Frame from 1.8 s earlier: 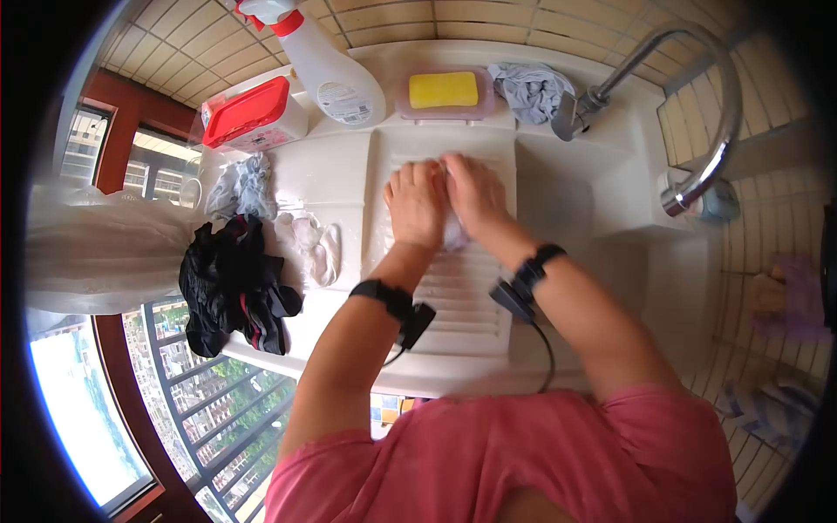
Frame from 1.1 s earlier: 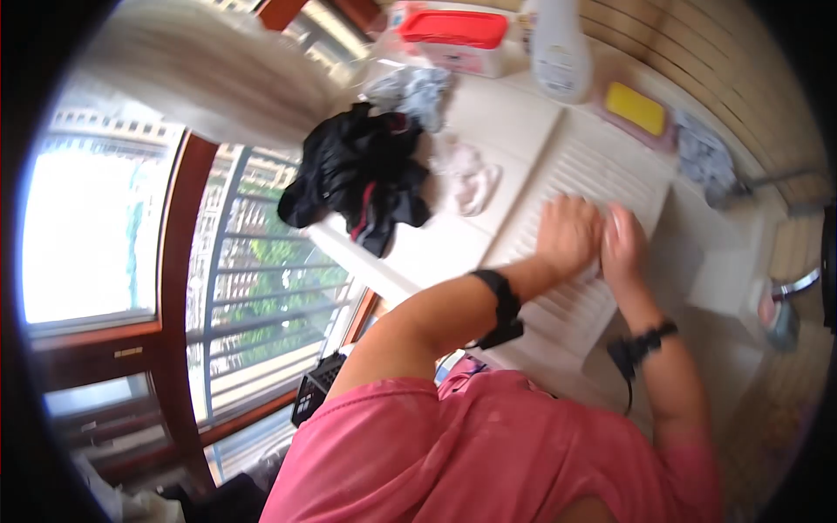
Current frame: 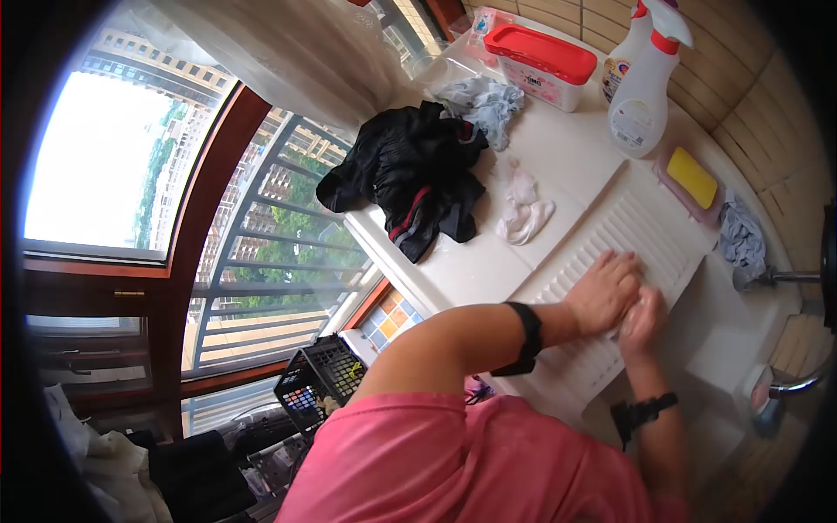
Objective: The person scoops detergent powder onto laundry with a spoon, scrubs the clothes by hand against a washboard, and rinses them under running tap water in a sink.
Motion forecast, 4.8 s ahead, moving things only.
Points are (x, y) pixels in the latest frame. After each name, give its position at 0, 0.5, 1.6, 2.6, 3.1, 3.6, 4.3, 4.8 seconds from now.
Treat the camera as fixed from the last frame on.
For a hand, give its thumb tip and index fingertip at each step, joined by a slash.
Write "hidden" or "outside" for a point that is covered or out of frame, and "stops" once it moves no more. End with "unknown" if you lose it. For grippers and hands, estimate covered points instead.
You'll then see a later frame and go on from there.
bundle of white and lilac socks: (620, 322) (642, 296) (700, 392) (680, 375) (645, 310) (643, 288) (618, 329) (625, 316)
left hand: (632, 302)/(631, 284) (645, 294)/(637, 265) (722, 387)/(707, 373) (690, 348)/(698, 362) (642, 282)/(628, 273) (647, 259)/(644, 250) (624, 313)/(623, 305) (634, 291)/(632, 283)
right hand: (639, 301)/(639, 291) (653, 314)/(663, 286) (730, 370)/(713, 373) (713, 362)/(707, 354) (660, 294)/(673, 284) (660, 249)/(666, 246) (639, 301)/(641, 292) (645, 287)/(648, 278)

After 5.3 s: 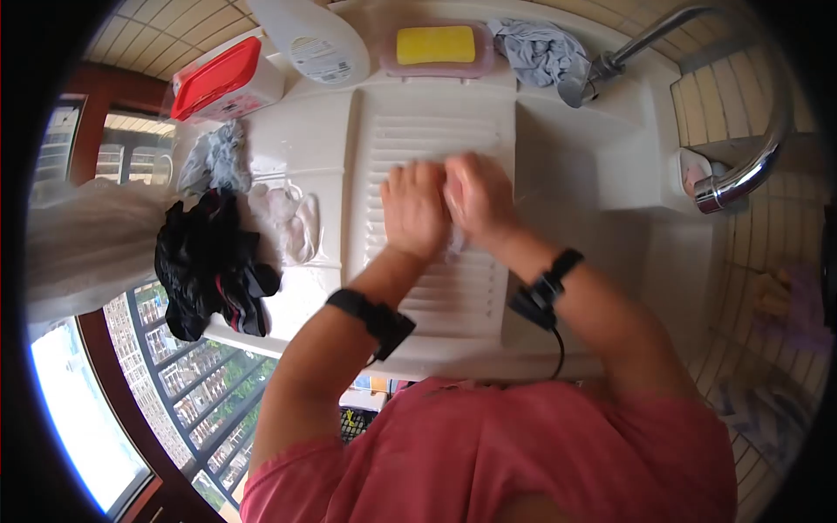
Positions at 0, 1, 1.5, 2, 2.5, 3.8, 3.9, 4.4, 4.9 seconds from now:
bundle of white and lilac socks: (454, 230) (448, 190) (482, 235) (647, 308) (643, 268) (475, 288) (471, 277) (408, 294) (399, 296)
left hand: (445, 183)/(437, 174) (436, 155)/(430, 140) (453, 223)/(469, 203) (634, 249)/(650, 266) (631, 240)/(623, 246) (457, 303)/(444, 259) (469, 303)/(447, 247) (392, 292)/(421, 286) (418, 316)/(422, 293)
right hand: (446, 178)/(452, 175) (446, 150)/(444, 148) (488, 287)/(494, 231) (649, 341)/(668, 308) (666, 265)/(666, 259) (480, 259)/(484, 255) (461, 269)/(460, 256) (461, 281)/(451, 253) (415, 320)/(410, 263)

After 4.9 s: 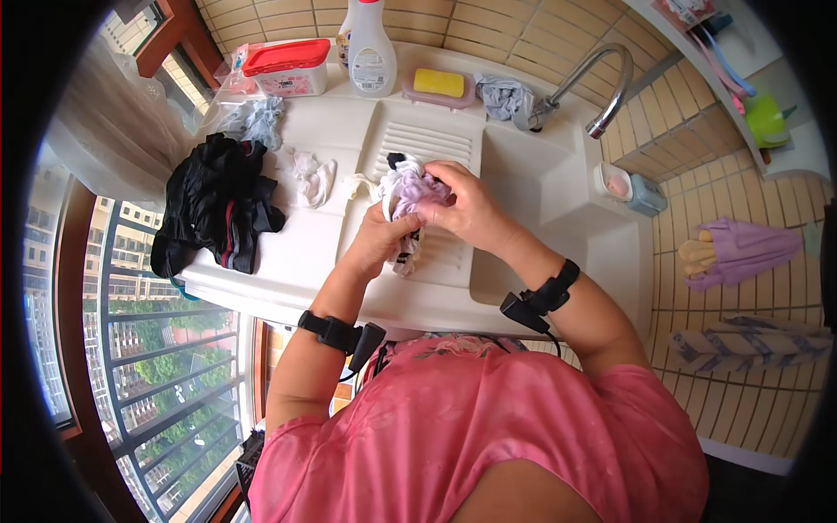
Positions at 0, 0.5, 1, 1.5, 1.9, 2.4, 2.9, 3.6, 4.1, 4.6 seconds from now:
bundle of white and lilac socks: (411, 196) (406, 197) (410, 200) (411, 207) (470, 197) (440, 202) (473, 191) (440, 211) (493, 168) (480, 211)
cream socks: (362, 186) (362, 186) (362, 186) (362, 186) (362, 186) (398, 225) (382, 214) (369, 188) (369, 188) (378, 195)
left hand: (420, 215)/(422, 208) (391, 218)/(406, 197) (395, 219)/(401, 210) (374, 195)/(388, 191) (353, 190)/(363, 201) (401, 210)/(396, 203) (378, 195)/(393, 189) (411, 229)/(412, 222) (387, 232)/(389, 224) (354, 185)/(378, 182)
right hand: (423, 204)/(425, 169) (459, 181)/(445, 169) (438, 189)/(433, 166) (446, 188)/(444, 170) (472, 156)/(470, 150) (443, 163)/(434, 159) (464, 154)/(473, 155) (413, 200)/(404, 186) (503, 121)/(498, 109) (464, 178)/(455, 170)

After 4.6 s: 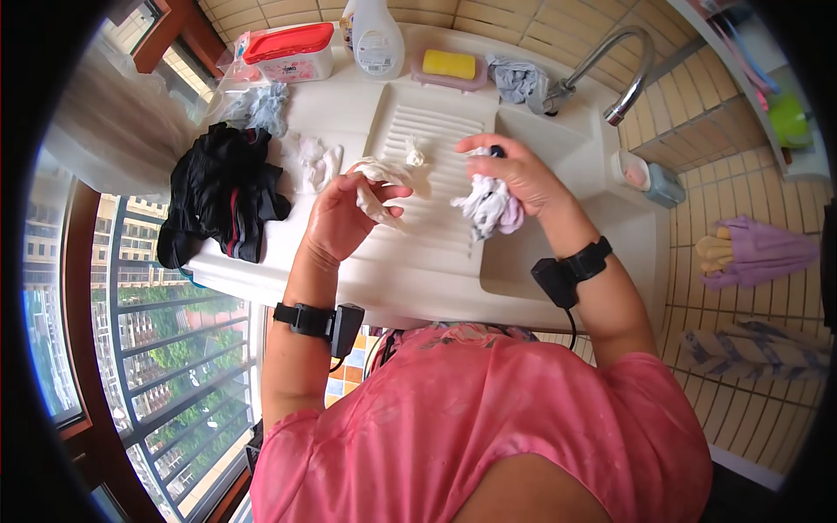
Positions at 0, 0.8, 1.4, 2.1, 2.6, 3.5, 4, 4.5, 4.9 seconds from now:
bundle of white and lilac socks: (490, 200) (489, 199) (509, 184) (480, 211) (460, 224) (473, 248) (464, 246) (528, 209) (525, 205)
cream socks: (381, 183) (416, 186) (469, 166) (437, 201) (405, 227) (400, 228) (409, 220) (433, 195) (412, 201)
left hand: (356, 173)/(382, 169) (403, 171)/(395, 159) (455, 161)/(458, 157) (439, 188)/(446, 185) (427, 203)/(438, 195) (389, 206)/(394, 195) (422, 226)/(427, 207) (397, 203)/(431, 198) (359, 185)/(406, 187)
right hand: (473, 165)/(464, 156) (477, 167)/(475, 160) (492, 142)/(482, 132) (452, 197)/(451, 179) (439, 214)/(426, 178) (459, 205)/(452, 195) (432, 212)/(427, 198) (523, 128)/(503, 119) (519, 125)/(502, 123)

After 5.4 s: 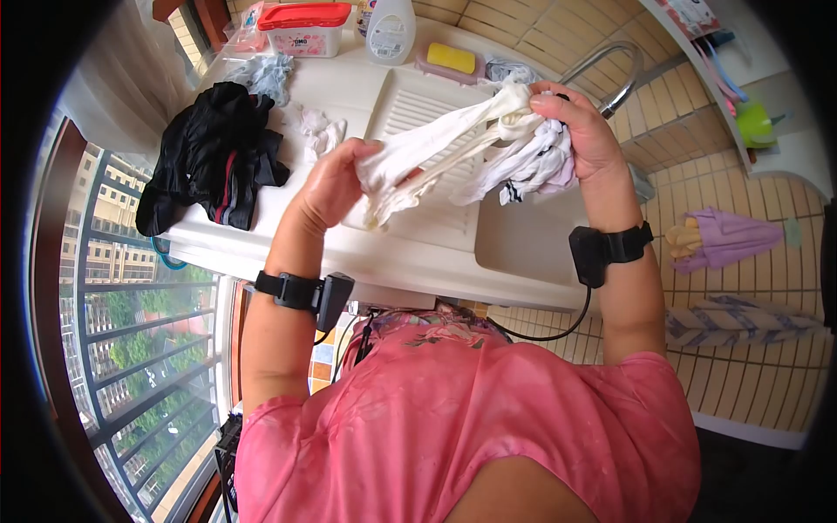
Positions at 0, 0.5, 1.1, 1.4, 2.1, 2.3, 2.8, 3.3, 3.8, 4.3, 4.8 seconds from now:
bundle of white and lilac socks: (536, 161) (504, 225) (493, 218) (457, 202) (483, 199) (483, 201) (463, 217) (487, 218) (488, 219) (493, 219) (500, 227)
cream socks: (434, 150) (407, 209) (423, 218) (422, 222) (423, 216) (422, 213) (419, 213) (417, 199) (419, 197) (427, 200) (418, 194)
left hand: (370, 141)/(405, 145) (383, 250)/(387, 235) (395, 188)/(392, 184) (398, 191)/(392, 187) (394, 181)/(396, 170) (394, 195)/(395, 186) (395, 220)/(394, 215) (395, 182)/(391, 181) (391, 182)/(387, 178) (409, 211)/(414, 196) (449, 198)/(446, 194)
right hand: (538, 98)/(522, 95) (487, 214)/(484, 212) (467, 205)/(474, 200) (450, 201)/(449, 196) (458, 186)/(460, 187) (459, 184)/(461, 184) (459, 229)/(459, 226) (461, 205)/(464, 208) (462, 204)/(465, 207) (471, 203)/(474, 199) (479, 214)/(475, 209)

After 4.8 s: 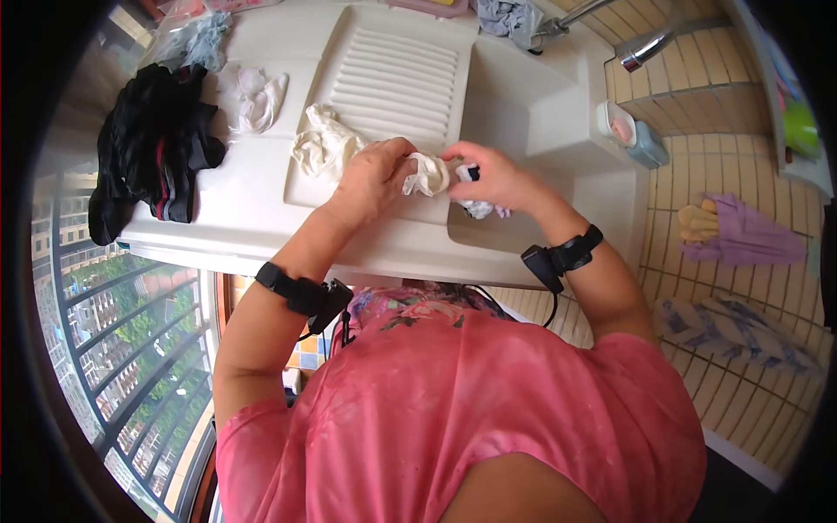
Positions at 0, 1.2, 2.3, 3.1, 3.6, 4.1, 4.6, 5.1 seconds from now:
bundle of white and lilac socks: (479, 199) (502, 189) (532, 164) (566, 138) (420, 99) (402, 71) (406, 64) (415, 74)
cream socks: (373, 160) (411, 115) (533, 132) (567, 99) (409, 76) hidden hidden hidden
left hand: (411, 163)/(410, 157) (413, 144)/(426, 136) (527, 139)/(518, 115) (545, 150)/(539, 130) (407, 121)/(395, 83) (399, 57)/(393, 49) (399, 47)/(389, 45) (401, 48)/(395, 40)
right hand: (451, 183)/(448, 174) (477, 143)/(461, 126) (553, 127)/(549, 121) (603, 106)/(590, 96) (439, 85)/(448, 79) (415, 57)/(428, 51) (418, 41)/(426, 29) (420, 49)/(426, 39)

